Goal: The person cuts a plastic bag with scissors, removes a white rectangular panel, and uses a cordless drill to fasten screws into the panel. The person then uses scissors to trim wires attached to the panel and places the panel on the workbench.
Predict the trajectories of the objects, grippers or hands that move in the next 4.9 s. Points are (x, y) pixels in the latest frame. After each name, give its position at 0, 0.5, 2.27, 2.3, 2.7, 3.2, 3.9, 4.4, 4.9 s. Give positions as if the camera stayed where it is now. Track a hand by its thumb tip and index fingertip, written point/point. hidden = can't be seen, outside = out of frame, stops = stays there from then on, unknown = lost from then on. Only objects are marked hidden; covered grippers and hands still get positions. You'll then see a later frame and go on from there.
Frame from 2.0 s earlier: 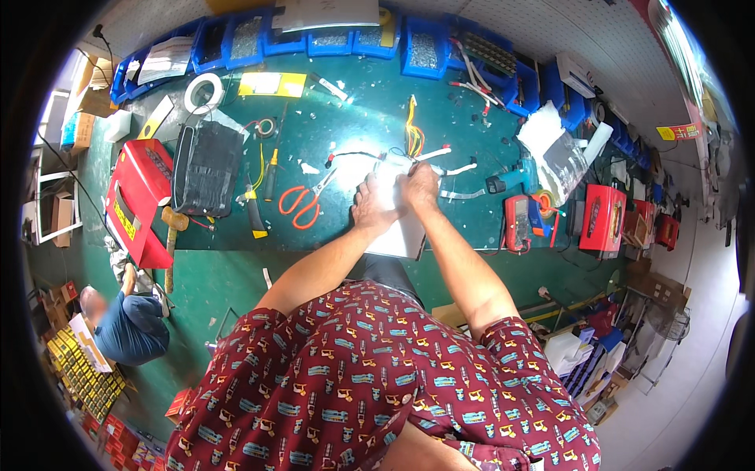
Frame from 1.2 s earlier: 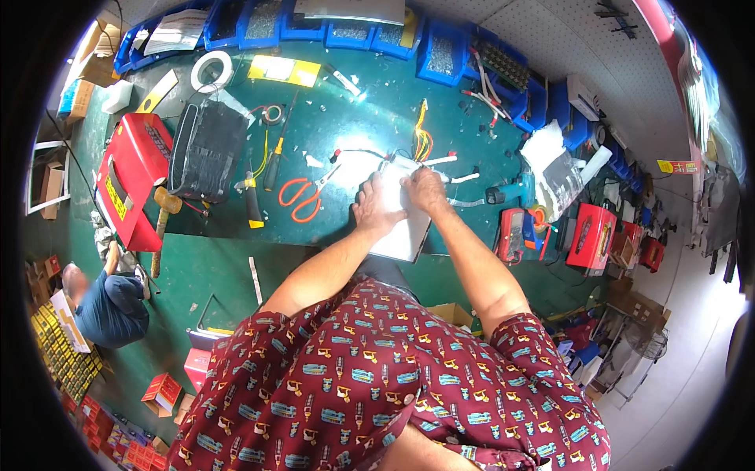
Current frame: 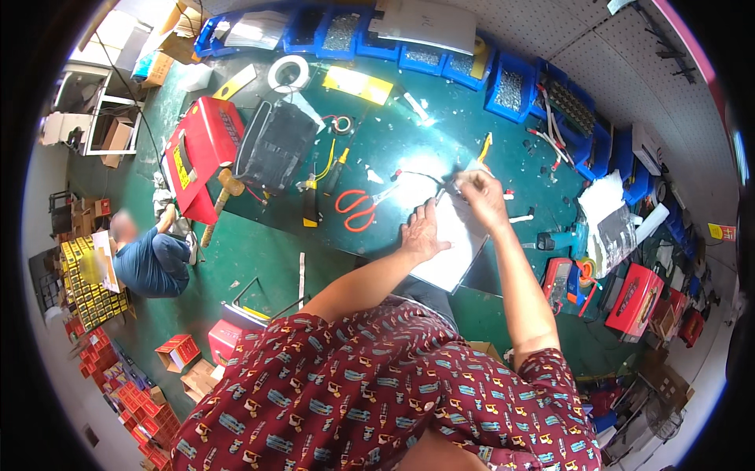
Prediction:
teal cordless drill: (565, 239) (565, 239) (550, 220) (548, 224) (433, 230) (424, 267) (474, 256) (455, 269) (454, 261)
thin metal drill bit: (527, 243) hidden (584, 175) (585, 176) (504, 204) (486, 205) (502, 203) hidden hidden
left hand: (450, 246)/(429, 197) (440, 242)/(426, 194) (464, 252)/(464, 234) (478, 255)/(477, 237) (435, 258)/(438, 235) (424, 271)/(416, 254) (472, 282)/(470, 268) (450, 289)/(452, 279) (450, 281)/(453, 270)
right hand: (458, 185)/(458, 180) (464, 208)/(470, 186) (550, 266)/(537, 237) (546, 276)/(530, 237) (433, 258)/(433, 251) (491, 205)/(476, 219) (527, 192)/(510, 198) (590, 109)/(587, 107) (641, 44)/(637, 43)

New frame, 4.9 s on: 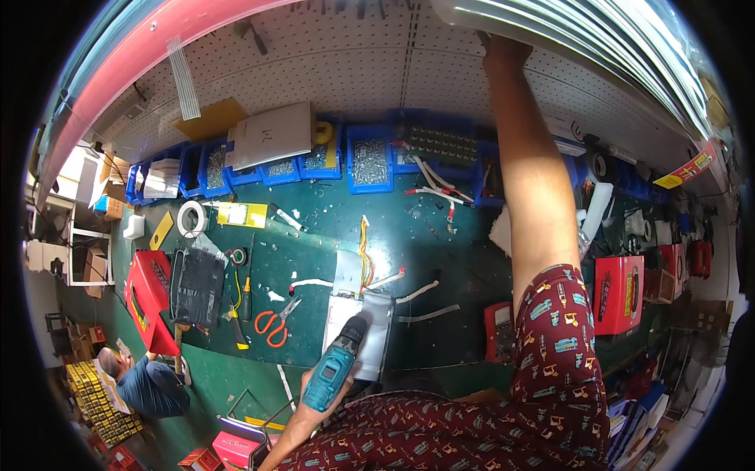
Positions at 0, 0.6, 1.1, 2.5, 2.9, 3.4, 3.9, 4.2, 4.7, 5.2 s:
teal cordless drill: (335, 365) (344, 367) (342, 366) (334, 369) (332, 368) (326, 371) (308, 366) (271, 358) (267, 370) (306, 384)
long metal driver bit: hidden hidden hidden hidden hidden (343, 151) (338, 238) (335, 318) (329, 351) (372, 345)
left hand: (350, 378)/(349, 369) (357, 382)/(358, 370) (357, 382)/(354, 372) (347, 386)/(341, 378) (347, 384)/(341, 376) (340, 386)/(333, 378) (323, 381)/(316, 365) (293, 380)/(295, 362) (287, 395)/(289, 370) (322, 401)/(312, 387)
right hand: (485, 20)/(483, 23) (470, 36)/(481, 40) (446, 157)/(444, 141) (487, 21)/(494, 21) (360, 11)/(361, 15) (348, 137)/(336, 139) (346, 248)/(328, 241) (355, 319)/(346, 314) (343, 341)/(329, 343) (379, 332)/(359, 346)

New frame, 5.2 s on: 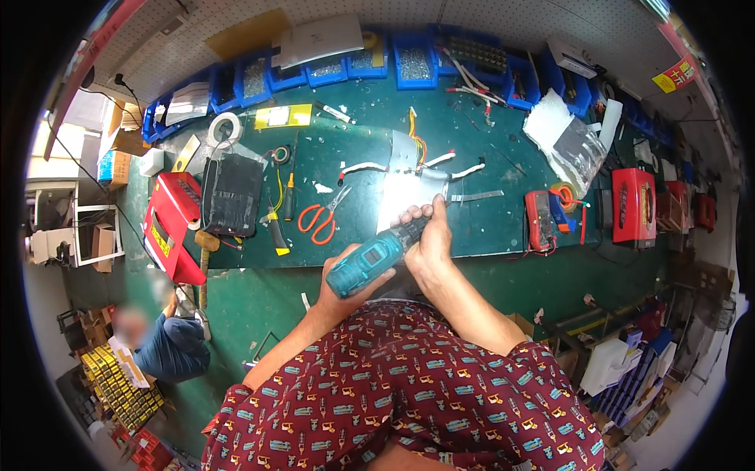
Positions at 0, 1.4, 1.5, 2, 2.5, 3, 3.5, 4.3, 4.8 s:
teal cordless drill: (372, 258) (394, 265) (386, 269) (396, 284) (390, 266) (370, 221) (377, 215) (381, 220) (381, 225)
long metal driver bit: (442, 203) (465, 160) (449, 153) (425, 206) (408, 188) (395, 174) stops
left hand: (391, 273)/(382, 255) (421, 275)/(417, 266) (403, 271)/(400, 265) (391, 287)/(387, 267) (393, 283)/(378, 269) (381, 236)/(365, 225) (379, 229)/(367, 224) (380, 232)/(366, 231) (384, 236)/(369, 235)
right hand: (443, 196)/(426, 211) (453, 154)/(446, 183) (438, 152)/(421, 177) (429, 264)/(414, 253) (422, 258)/(396, 236) (401, 181)/(396, 170) (397, 180)/(395, 170) stops

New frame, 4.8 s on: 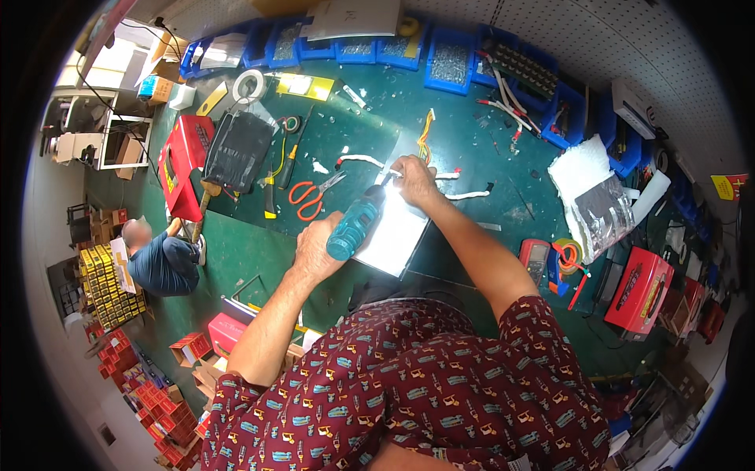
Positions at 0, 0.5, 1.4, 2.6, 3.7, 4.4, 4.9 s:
teal cordless drill: (354, 225) (358, 225) (353, 230) (371, 231) (369, 233) (342, 227) (324, 196)
long metal driver bit: (387, 179) (387, 179) (385, 181) (397, 186) (397, 187) (362, 168) (320, 139)
left hand: (353, 237)/(341, 230) (356, 237)/(341, 230) (352, 243)/(344, 233) (357, 242)/(349, 226) (357, 245)/(346, 232) (339, 234)/(330, 221) (317, 213)/(313, 187)
right hand: (398, 181)/(394, 171) (398, 182)/(394, 171) (398, 181)/(395, 170) (404, 178)/(399, 174) (404, 179)/(398, 173) (405, 177)/(399, 171) (426, 239)/(436, 231)

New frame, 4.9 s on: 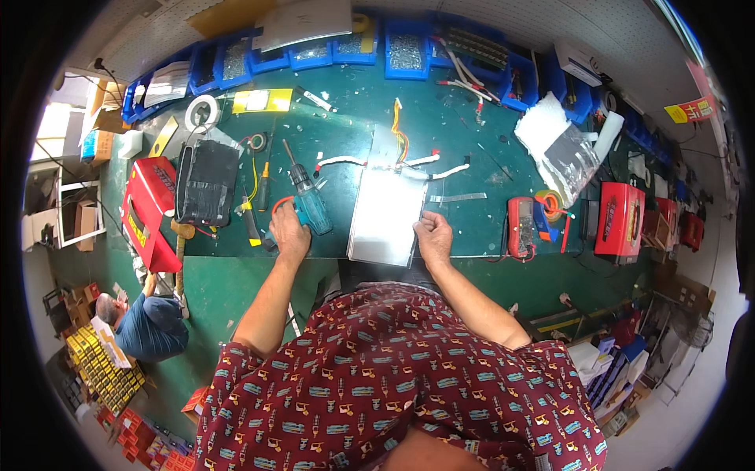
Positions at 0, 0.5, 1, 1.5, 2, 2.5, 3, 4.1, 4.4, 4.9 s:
teal cordless drill: (307, 208) (305, 208) (305, 208) (305, 208) (305, 208) (312, 208) (311, 205) (278, 175) stops
orange-handled scissors: (283, 206) (283, 206) (283, 206) (283, 206) (283, 206) (283, 206) (283, 206) (313, 236) (340, 277) (344, 278)
long metal driver bit: (289, 152) (291, 151) (291, 151) (291, 151) (291, 151) (293, 151) (294, 148) (261, 124) stops
left hand: (302, 227)/(293, 202) (361, 224)/(353, 202) (359, 219)/(352, 210) (360, 210)/(352, 210) (326, 237)/(328, 227) (295, 216)/(287, 205) (301, 227)/(293, 198) (313, 247)/(308, 241) (346, 287)/(355, 281) (350, 290)/(361, 286)
right hand: (417, 224)/(424, 215) (419, 223)/(421, 215) (408, 218)/(417, 218) (413, 223)/(416, 218) (417, 234)/(422, 224) (417, 236)/(420, 228) (417, 238)/(418, 232) (387, 263)/(387, 255) (382, 266)/(381, 232) (388, 263)/(384, 228)

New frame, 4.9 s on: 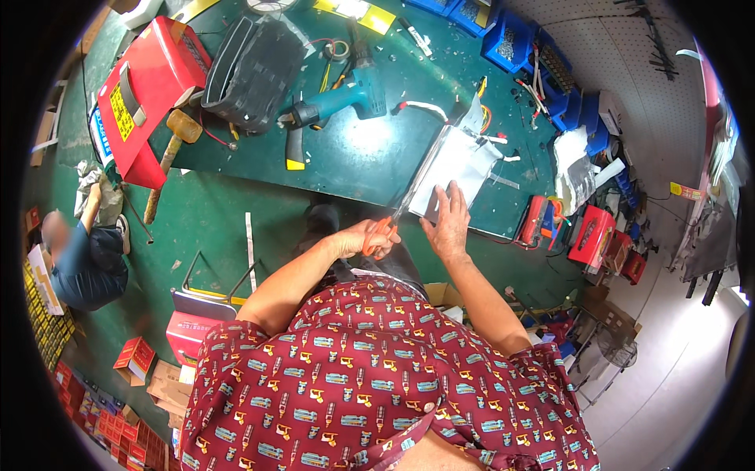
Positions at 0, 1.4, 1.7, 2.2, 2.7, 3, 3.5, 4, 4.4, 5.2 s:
orange-handled scissors: (383, 230) (390, 225) (391, 226) (386, 220) (359, 170) (352, 155) (344, 156) stops
left hand: (390, 245)/(396, 242) (395, 240)/(396, 242) (395, 241)/(400, 239) (394, 233)/(397, 232) (360, 175)/(347, 170) (345, 164)/(337, 147) (395, 193)/(406, 178) (400, 190)/(401, 182) (398, 183)/(393, 178) (405, 183)/(400, 190)

